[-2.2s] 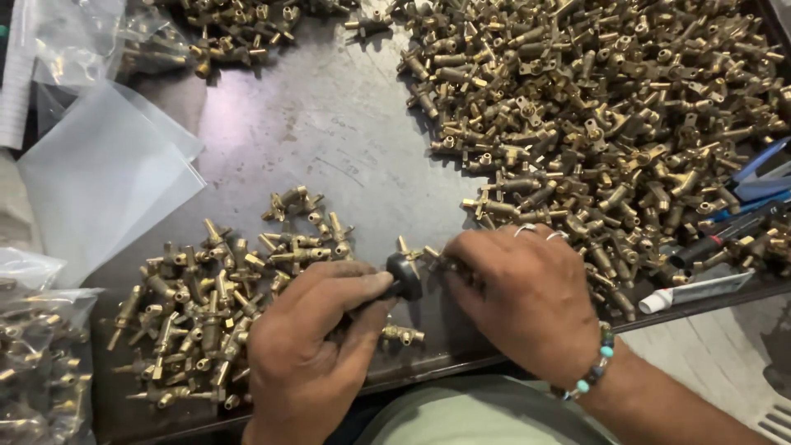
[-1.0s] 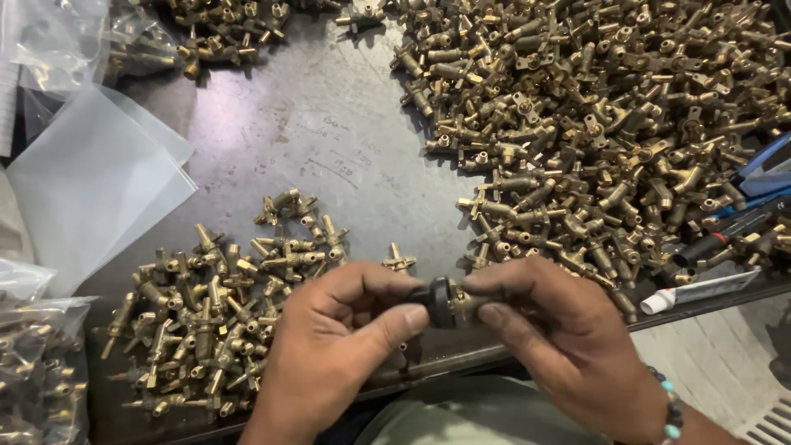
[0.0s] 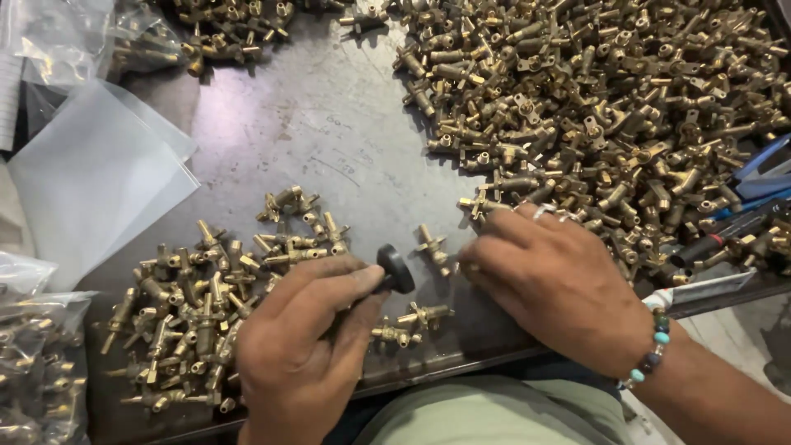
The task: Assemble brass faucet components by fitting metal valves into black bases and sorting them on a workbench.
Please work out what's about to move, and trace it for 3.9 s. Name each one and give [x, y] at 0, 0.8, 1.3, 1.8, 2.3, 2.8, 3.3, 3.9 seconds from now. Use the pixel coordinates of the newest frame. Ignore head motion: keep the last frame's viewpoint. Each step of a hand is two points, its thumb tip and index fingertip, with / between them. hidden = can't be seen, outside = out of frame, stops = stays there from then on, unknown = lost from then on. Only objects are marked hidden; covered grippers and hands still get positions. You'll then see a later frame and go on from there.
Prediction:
black round knob: [394, 269] [435, 314] [393, 297] [348, 280] [322, 279] [413, 278] [436, 303] [297, 264]
brass valve: [467, 267] [457, 313] [458, 273] hidden hidden hidden hidden hidden
brass valve: [483, 205] [483, 205] [483, 205] [483, 205] [479, 208] [455, 261] [462, 292] [370, 270]
small heap of brass valves: [213, 311] [213, 311] [213, 311] [221, 292] [204, 292] stops
left hand: [379, 295]/[368, 271] [415, 328]/[414, 310] [361, 301]/[360, 288] [332, 311]/[318, 286] [315, 312]/[295, 285] [393, 303]/[387, 277] [413, 321]/[412, 295] [296, 300]/[278, 279]
right hand: [483, 282]/[475, 264] [486, 324]/[484, 299] [472, 305]/[475, 251] [375, 345]/[348, 250] [455, 247]/[463, 206] [488, 272]/[481, 247] [494, 307]/[481, 277] [467, 294]/[453, 233]

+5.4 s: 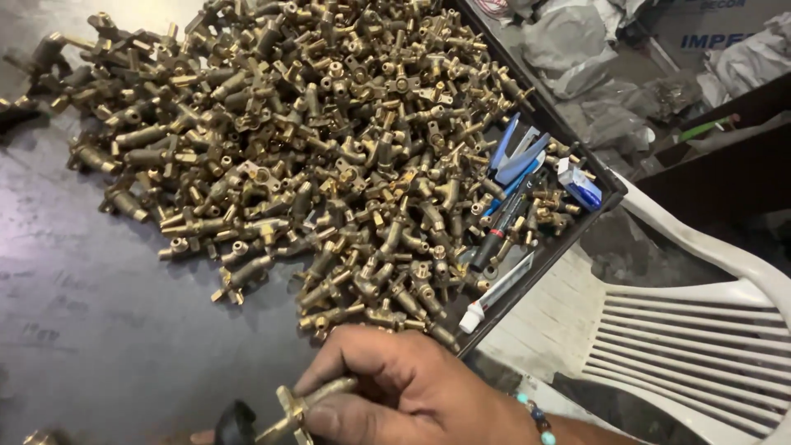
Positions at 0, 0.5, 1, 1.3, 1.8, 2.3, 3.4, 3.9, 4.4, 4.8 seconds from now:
brass valve: [304, 408] [305, 397] [304, 443] [251, 416] hidden hidden hidden hidden hidden hidden
brass valve: [241, 278] [241, 278] [241, 278] [241, 278] [257, 307] [273, 416] outside hidden hidden hidden
brass valve: hidden hidden hidden hidden hidden hidden [213, 304] [192, 347] [209, 438] outside
right hand: [320, 412]/[306, 402] [324, 404]/[310, 396] outside/[296, 442] [261, 431]/[250, 430] [251, 349]/[249, 320] outside/[251, 441] [244, 315]/[236, 277] [234, 336]/[244, 313] [269, 393]/[245, 363] [282, 441]/[262, 419]

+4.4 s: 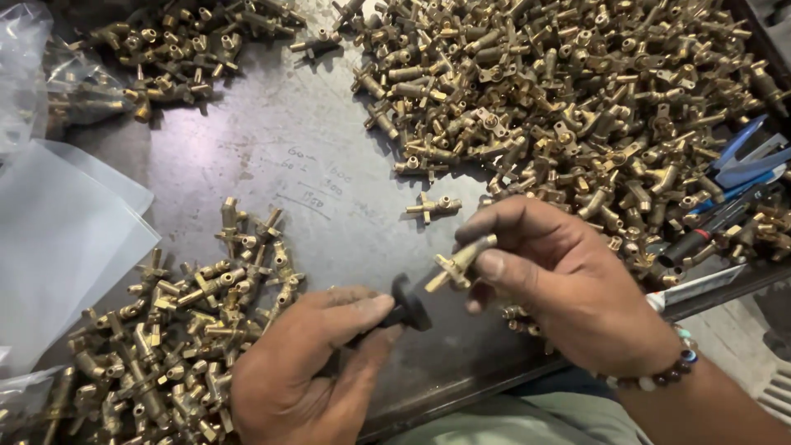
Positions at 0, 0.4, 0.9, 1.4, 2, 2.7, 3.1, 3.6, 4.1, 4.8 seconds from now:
black round knob: [409, 303] [421, 311] [432, 340] [307, 318] [396, 319] [418, 340] [300, 306] [407, 319] [419, 322] [423, 329]
brass valve: [460, 263] [448, 297] [461, 326] [384, 392] stops
brass valve: [433, 208] [433, 208] [433, 208] [432, 213] [460, 287] [451, 331] [377, 331] hidden hidden hidden
brass valve: hidden hidden hidden hidden hidden hidden hidden [499, 244] [482, 246] [453, 326]
left hand: [393, 333]/[378, 303] [402, 335]/[394, 307] [397, 365]/[404, 344] [303, 349]/[278, 329] [381, 347]/[368, 325] [394, 367]/[391, 335] [307, 342]/[285, 322] [388, 344]/[380, 319] [393, 348]/[389, 320] [399, 346]/[398, 321]
right hand: [489, 261]/[467, 237] [475, 308]/[463, 286] [474, 329]/[458, 321] [445, 239]/[439, 205] [475, 295]/[460, 281] [461, 345]/[446, 329] [462, 306]/[440, 253] [498, 285]/[511, 253] [505, 259]/[511, 239] [489, 333]/[490, 309]

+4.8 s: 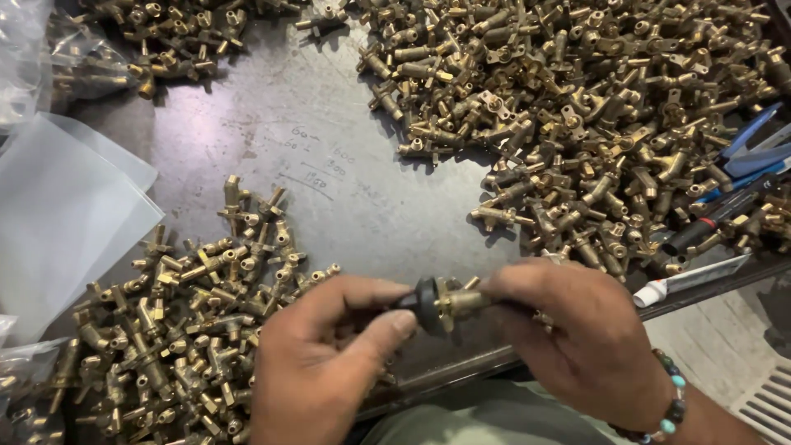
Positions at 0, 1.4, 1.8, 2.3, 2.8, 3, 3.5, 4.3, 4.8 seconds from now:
black round knob: [428, 305] [228, 266] [407, 306] [417, 304] [418, 326] [436, 319] [237, 296] [440, 321] [445, 302]
brass valve: hidden [452, 302] [458, 295] [463, 296] [451, 325] [470, 300] [367, 292] hidden hidden
brass valve: [498, 218] [498, 218] [498, 218] [498, 218] [498, 218] [498, 218] [498, 218] [513, 197] [472, 283]
left hand: [403, 321]/[402, 296] [223, 313]/[206, 276] [388, 332]/[379, 301] [394, 330]/[382, 297] [395, 343]/[402, 314] [414, 349]/[408, 326] [239, 335]/[214, 310] [427, 348]/[419, 324] [423, 326]/[419, 307]
right hand: [495, 311]/[497, 285] [478, 299]/[467, 275] [488, 305]/[478, 277] [485, 310]/[476, 285] [475, 339]/[469, 311] [493, 302]/[469, 291] [414, 334]/[377, 257] [509, 231]/[524, 198] [494, 267]/[492, 281]

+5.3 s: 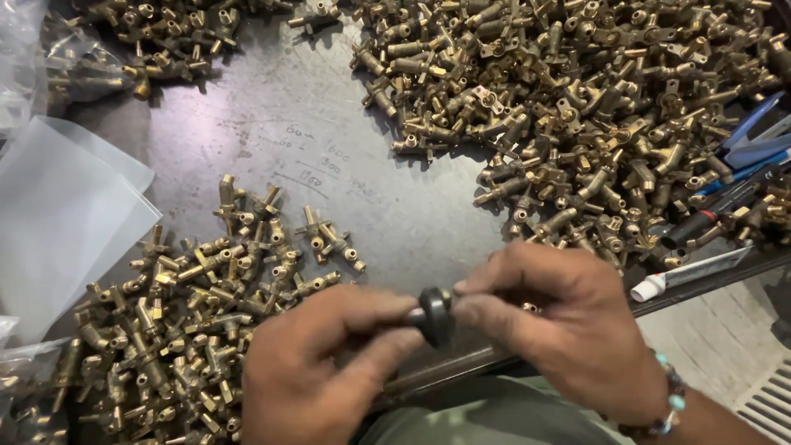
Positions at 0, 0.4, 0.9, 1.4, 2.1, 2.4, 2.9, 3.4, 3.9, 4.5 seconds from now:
black round knob: [434, 316] [430, 325] [256, 301] [379, 260] [426, 270] [410, 272] [416, 284] [438, 294] [427, 280] [423, 304]
brass valve: [456, 303] [454, 320] hidden hidden hidden hidden hidden hidden hidden hidden
brass valve: [502, 190] [502, 190] [502, 190] [485, 197] [471, 274] [472, 269] [472, 282] [468, 284] [464, 279] [439, 302]
left hand: [405, 335]/[406, 312] [405, 357]/[403, 336] [259, 329]/[231, 307] [365, 291]/[353, 263] [408, 293]/[399, 264] [397, 300]/[383, 270] [400, 309]/[390, 277] [423, 316]/[413, 284] [410, 306]/[401, 270] [404, 300]/[406, 291]
right hand: [470, 306]/[471, 303] [473, 317]/[468, 328] [426, 335]/[396, 258] [497, 217]/[501, 195] [487, 298]/[470, 272] [493, 291]/[480, 263] [490, 300]/[478, 272] [485, 294]/[472, 265] [484, 299]/[470, 272] [471, 311]/[458, 281]

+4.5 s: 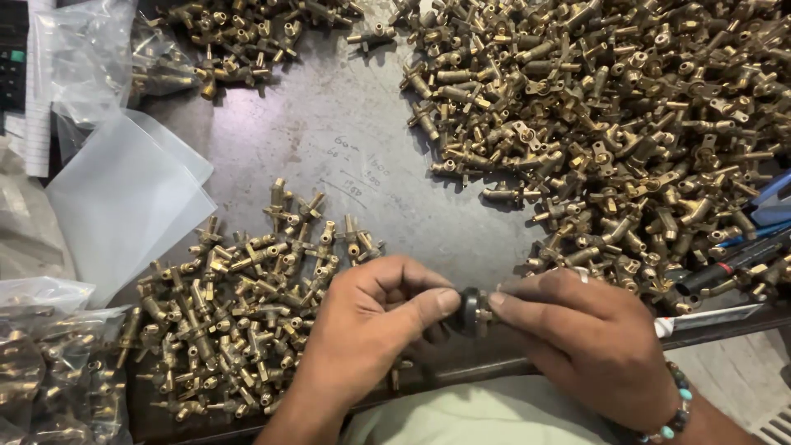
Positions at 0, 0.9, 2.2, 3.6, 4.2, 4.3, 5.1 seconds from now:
black round knob: [466, 311] [450, 315] [355, 257] [436, 257] [436, 278] [437, 286] [398, 300]
brass valve: hidden [457, 233] [409, 307] [412, 256] stops
brass valve: [509, 195] [509, 195] [509, 195] [478, 249] [464, 278] [470, 281] hidden
small heap of brass valves: [235, 316] [241, 330] [197, 305] stops
left hand: [448, 306]/[450, 297] [428, 332]/[434, 316] [345, 276]/[330, 259] [421, 279]/[411, 258] [412, 289]/[414, 274] [417, 295]/[417, 278] [375, 323]/[372, 298]
right hand: [510, 324]/[503, 294] [494, 229]/[489, 216] [438, 313]/[433, 292] [508, 228]/[484, 234] [492, 280]/[472, 268] [487, 291]/[467, 271] [448, 182]/[461, 160]

